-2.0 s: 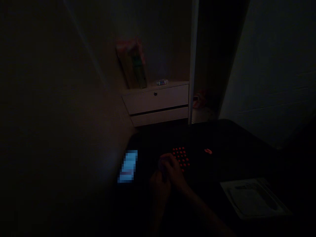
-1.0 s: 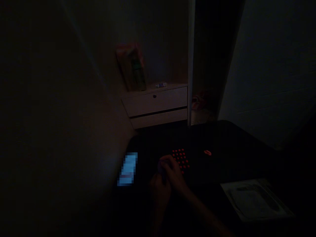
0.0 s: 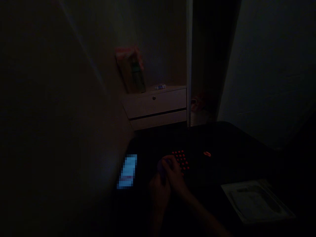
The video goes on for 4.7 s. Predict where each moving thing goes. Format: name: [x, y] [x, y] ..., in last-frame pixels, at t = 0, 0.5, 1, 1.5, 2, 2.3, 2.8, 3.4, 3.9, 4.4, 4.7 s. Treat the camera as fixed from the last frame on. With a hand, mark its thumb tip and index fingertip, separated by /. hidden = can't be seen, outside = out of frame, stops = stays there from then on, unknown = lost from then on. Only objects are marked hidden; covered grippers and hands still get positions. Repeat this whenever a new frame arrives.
left hand: [166, 175]/[166, 175] [166, 175]/[164, 169] [165, 173]/[163, 170] [164, 173]/[163, 169] [166, 174]/[166, 173] [166, 174]/[165, 169] [166, 174]/[163, 166] [166, 175]/[163, 166] [166, 175]/[165, 169] [167, 175]/[165, 170] [166, 175]/[165, 171]

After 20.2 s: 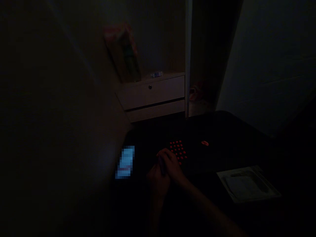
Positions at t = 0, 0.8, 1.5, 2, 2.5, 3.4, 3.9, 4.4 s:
left hand: [166, 166]/[165, 166] [165, 166]/[164, 167] [165, 166]/[165, 164] [165, 166]/[164, 164] [164, 167]/[164, 163] [164, 167]/[162, 158] [164, 167]/[165, 162] [163, 168]/[165, 164]

